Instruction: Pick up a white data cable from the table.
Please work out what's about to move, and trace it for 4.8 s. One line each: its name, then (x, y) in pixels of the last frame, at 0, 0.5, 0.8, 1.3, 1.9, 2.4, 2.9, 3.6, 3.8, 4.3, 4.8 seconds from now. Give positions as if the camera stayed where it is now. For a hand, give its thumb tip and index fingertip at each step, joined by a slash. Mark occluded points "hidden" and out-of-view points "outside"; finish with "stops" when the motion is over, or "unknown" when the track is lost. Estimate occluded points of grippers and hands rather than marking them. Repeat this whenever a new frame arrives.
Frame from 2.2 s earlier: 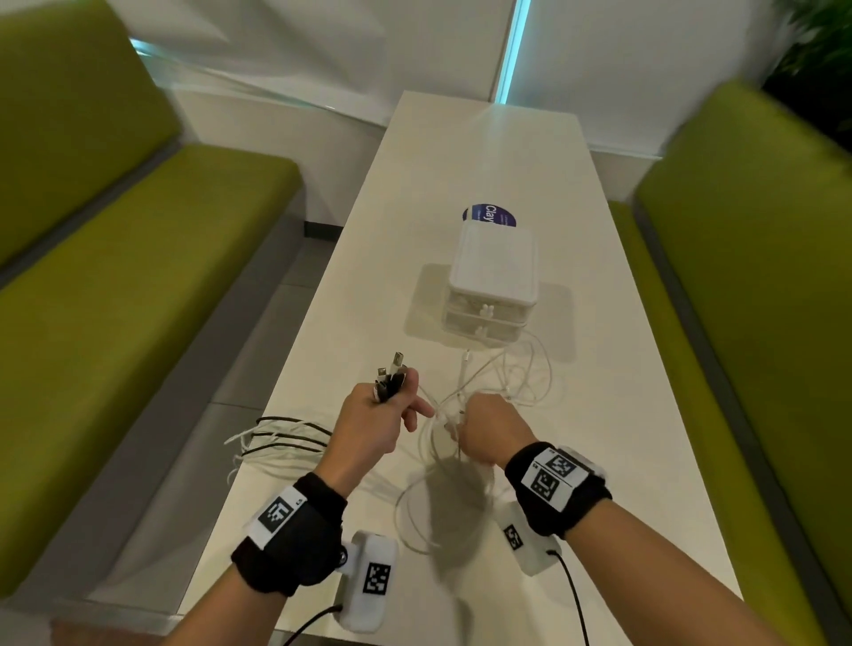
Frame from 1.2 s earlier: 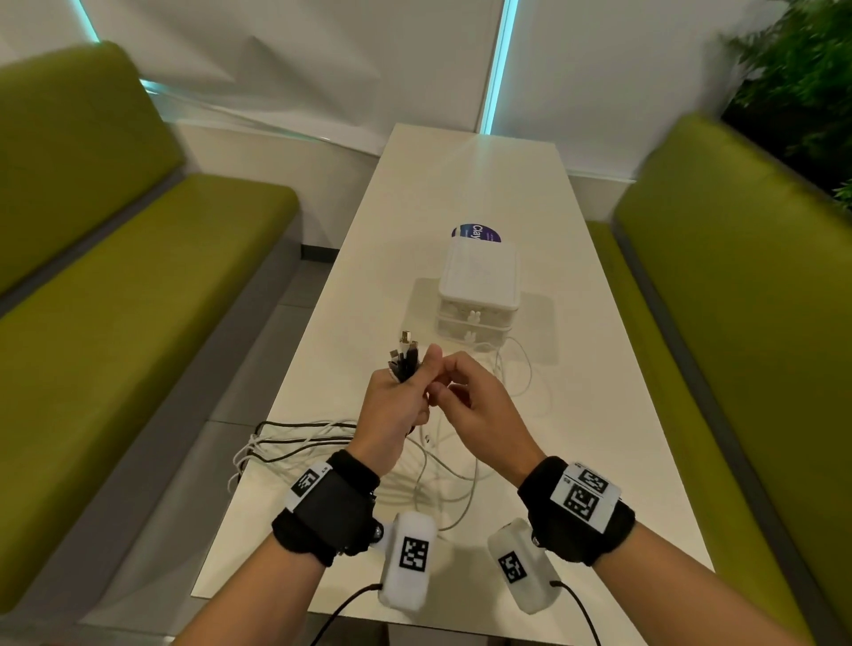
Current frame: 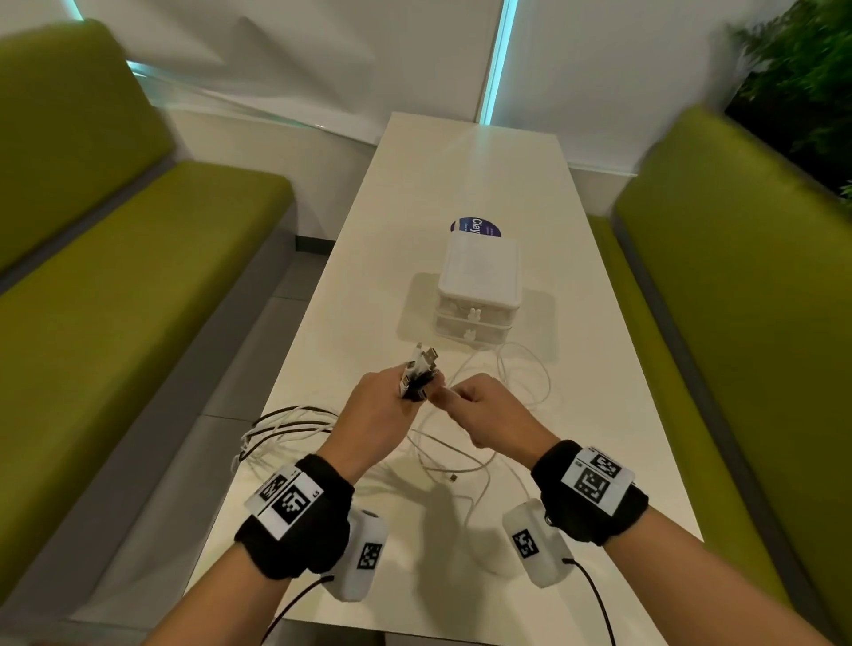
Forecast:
bunch of black and white data cables: (417, 380) (330, 317) (399, 377) (328, 324) (397, 362) (308, 325) (419, 387) (178, 340) (111, 347) (94, 353) (80, 407)
white data cable: (446, 446) (427, 376) (428, 369) (425, 375) (439, 363) (421, 333) (438, 433) (252, 372) (201, 363) (145, 428) hidden
left hand: (435, 378)/(445, 384) (348, 301)/(361, 318) (407, 374)/(429, 360) (351, 309)/(367, 348) (389, 365)/(411, 361) (312, 319)/(320, 297) (397, 392)/(425, 379) (194, 330)/(204, 340) (129, 331)/(149, 339) (107, 347)/(127, 348) (58, 279)/(88, 298)
right hand: (427, 389)/(475, 414) (425, 379)/(470, 411) (434, 367)/(454, 409) (439, 380)/(473, 426) (452, 373)/(465, 406) (454, 369)/(472, 416) (458, 385)/(478, 404) (281, 353)/(283, 369) (237, 371)/(226, 373) (269, 412)/(265, 414) (137, 461)/(139, 425)

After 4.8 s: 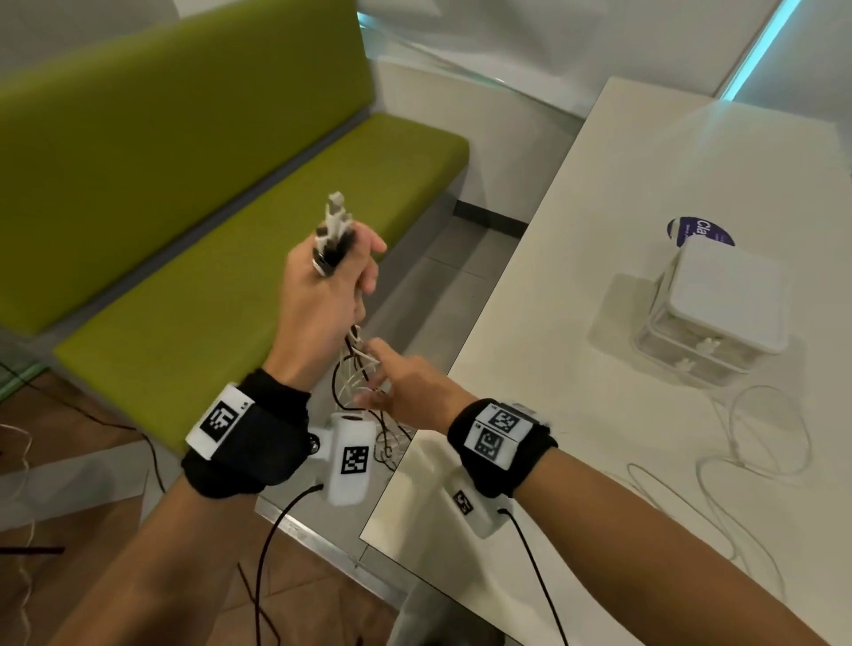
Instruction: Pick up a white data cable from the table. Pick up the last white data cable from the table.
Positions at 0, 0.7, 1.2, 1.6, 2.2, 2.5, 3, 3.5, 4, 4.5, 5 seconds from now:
bunch of black and white data cables: (354, 353) (422, 276) (531, 341) (551, 359) (516, 335) (488, 332) (442, 341) (436, 325) (389, 290) (374, 232) (342, 198)
white data cable: (726, 466) (726, 466) (760, 471) (792, 483) (820, 491) (746, 472) (652, 462) (649, 431) (542, 343) (466, 190) (393, 146)
left hand: (362, 229)/(380, 253) (445, 269)/(450, 293) (561, 333)/(542, 382) (579, 352)/(569, 405) (546, 322)/(562, 359) (515, 314)/(540, 352) (480, 328)/(493, 355) (470, 303)/(487, 307) (423, 268)/(418, 281) (351, 195)/(310, 134) (326, 187)/(321, 136)
right hand: (353, 400)/(356, 367) (475, 374)/(473, 364) (645, 486)/(653, 478) (618, 466)/(611, 482) (574, 377)/(587, 360) (528, 371)/(516, 361) (477, 386)/(465, 377) (424, 366)/(405, 356) (372, 305)/(359, 306) (353, 238)/(356, 270) (327, 213)/(339, 238)

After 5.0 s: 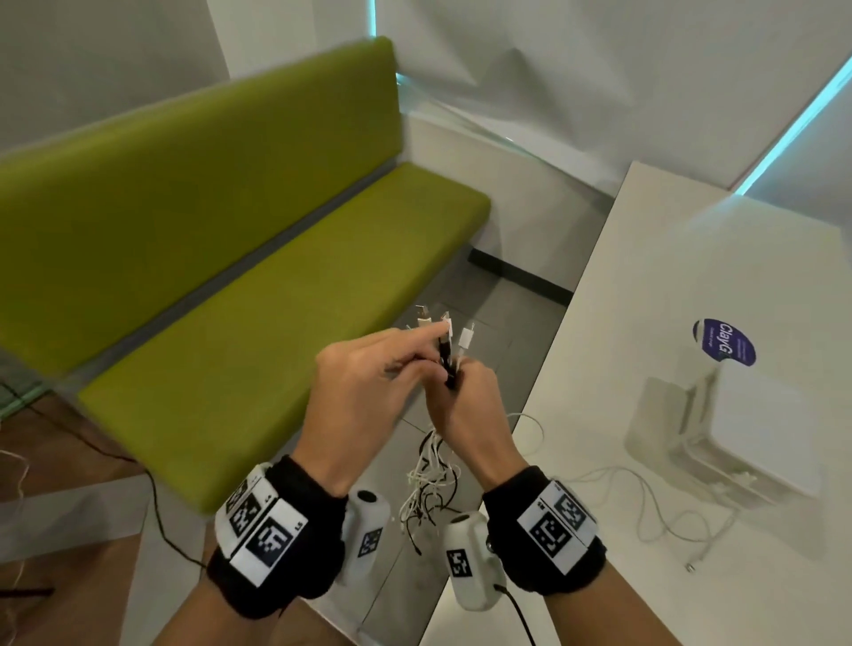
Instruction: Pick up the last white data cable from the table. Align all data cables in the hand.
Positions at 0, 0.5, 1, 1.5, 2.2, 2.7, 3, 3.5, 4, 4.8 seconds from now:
bunch of black and white data cables: (447, 366) (433, 363) (423, 363) (413, 367) (421, 367) (517, 440) (523, 443) (446, 366) (461, 410) (469, 415)
white data cable: (592, 473) (567, 461) (558, 455) (572, 450) (584, 478) hidden hidden hidden hidden hidden
left hand: (440, 364)/(443, 324) (439, 364)/(428, 343) (472, 357)/(458, 305) (450, 352)/(441, 361) (401, 320)/(429, 297) (554, 481)/(523, 472) (497, 484)/(487, 468) (394, 347)/(410, 359) (358, 375)/(359, 385) (492, 421)/(492, 427)
right hand: (420, 361)/(440, 401) (427, 375)/(422, 394) (420, 379)/(419, 398) (399, 377)/(391, 388) (387, 377)/(395, 391) (496, 347)/(551, 377) (536, 354)/(591, 385) (507, 322)/(557, 361) (503, 322)/(540, 362) (437, 315)/(443, 359)

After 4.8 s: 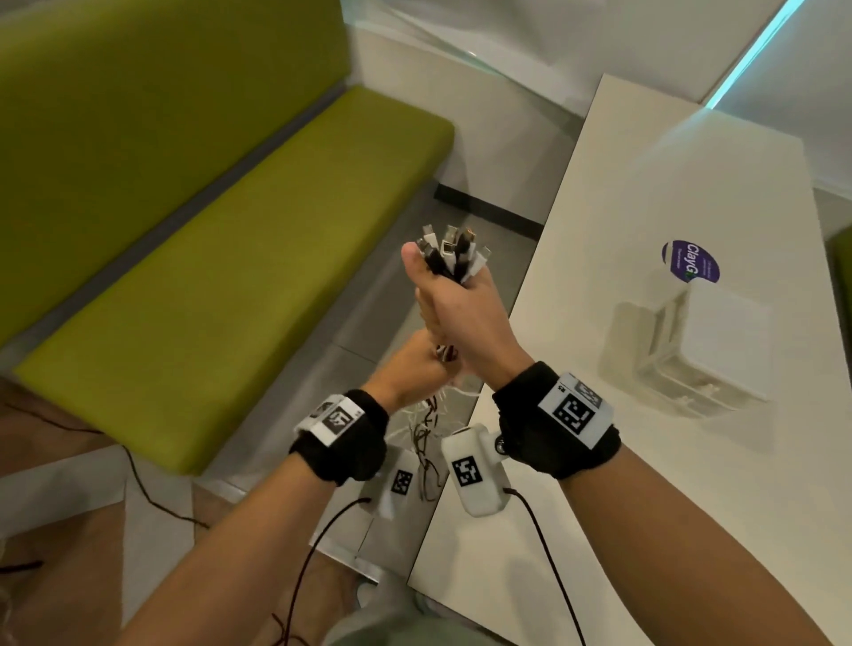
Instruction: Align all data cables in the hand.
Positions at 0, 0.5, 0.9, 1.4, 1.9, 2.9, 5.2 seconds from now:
bunch of black and white data cables: (446, 354) (413, 360) (393, 360) (432, 352) (395, 378) (390, 372) (435, 391)
left hand: (469, 358)/(470, 364) (417, 357)/(394, 396) (406, 411)/(395, 412) (472, 356)/(468, 340) (412, 368)/(416, 369) (355, 432)/(332, 451) (555, 257)/(517, 275)
right hand: (403, 247)/(414, 295) (393, 231)/(446, 278) (386, 228)/(442, 269) (378, 240)/(414, 292) (357, 283)/(404, 327) (338, 236)/(412, 259) (429, 294)/(433, 312)

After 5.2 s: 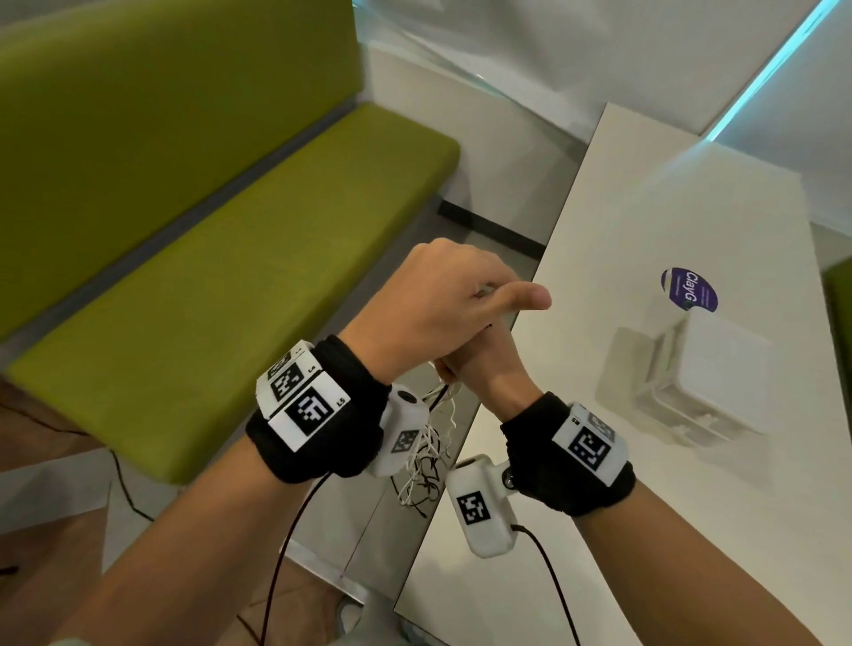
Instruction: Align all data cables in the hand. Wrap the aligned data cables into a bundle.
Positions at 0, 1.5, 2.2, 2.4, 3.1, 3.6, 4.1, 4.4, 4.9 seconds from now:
bunch of black and white data cables: (433, 413) (406, 396) (458, 409) (505, 430) (542, 453) (710, 599) (640, 595) (639, 582) (632, 579)
left hand: (559, 287)/(519, 301) (429, 393)/(398, 433) (385, 433)/(380, 451) (416, 443)/(415, 449) (426, 447)/(440, 436) (690, 592)/(694, 510) outside/(704, 587) (762, 635)/(696, 591) (750, 606)/(696, 574)
right hand: (431, 315)/(434, 334) (385, 298)/(428, 334) (515, 294)/(551, 351) (584, 338)/(629, 387) (653, 409)/(678, 457) (765, 515)/(795, 578) (804, 565)/outside (831, 573)/(750, 581) outside

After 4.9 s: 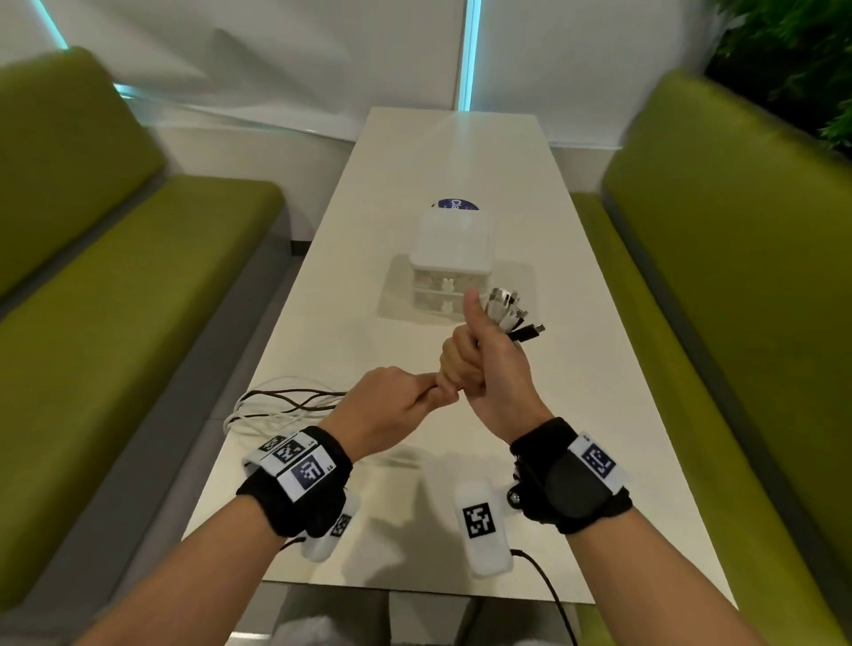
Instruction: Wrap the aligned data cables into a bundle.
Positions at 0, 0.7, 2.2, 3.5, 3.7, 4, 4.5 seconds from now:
bunch of black and white data cables: (326, 402) (425, 389) (408, 414) (403, 397) (395, 400) (408, 394) (413, 391)
left hand: (455, 389)/(438, 396) (441, 402)/(397, 407) (421, 418)/(384, 427) (411, 411)/(418, 362) (410, 426)/(428, 357) (440, 409)/(446, 370) (428, 382)/(402, 388)
right hand: (464, 293)/(489, 361) (452, 301)/(489, 342) (425, 381)/(407, 395) (383, 400)/(410, 440) (376, 418)/(401, 449) (406, 431)/(417, 434) (391, 440)/(390, 449)

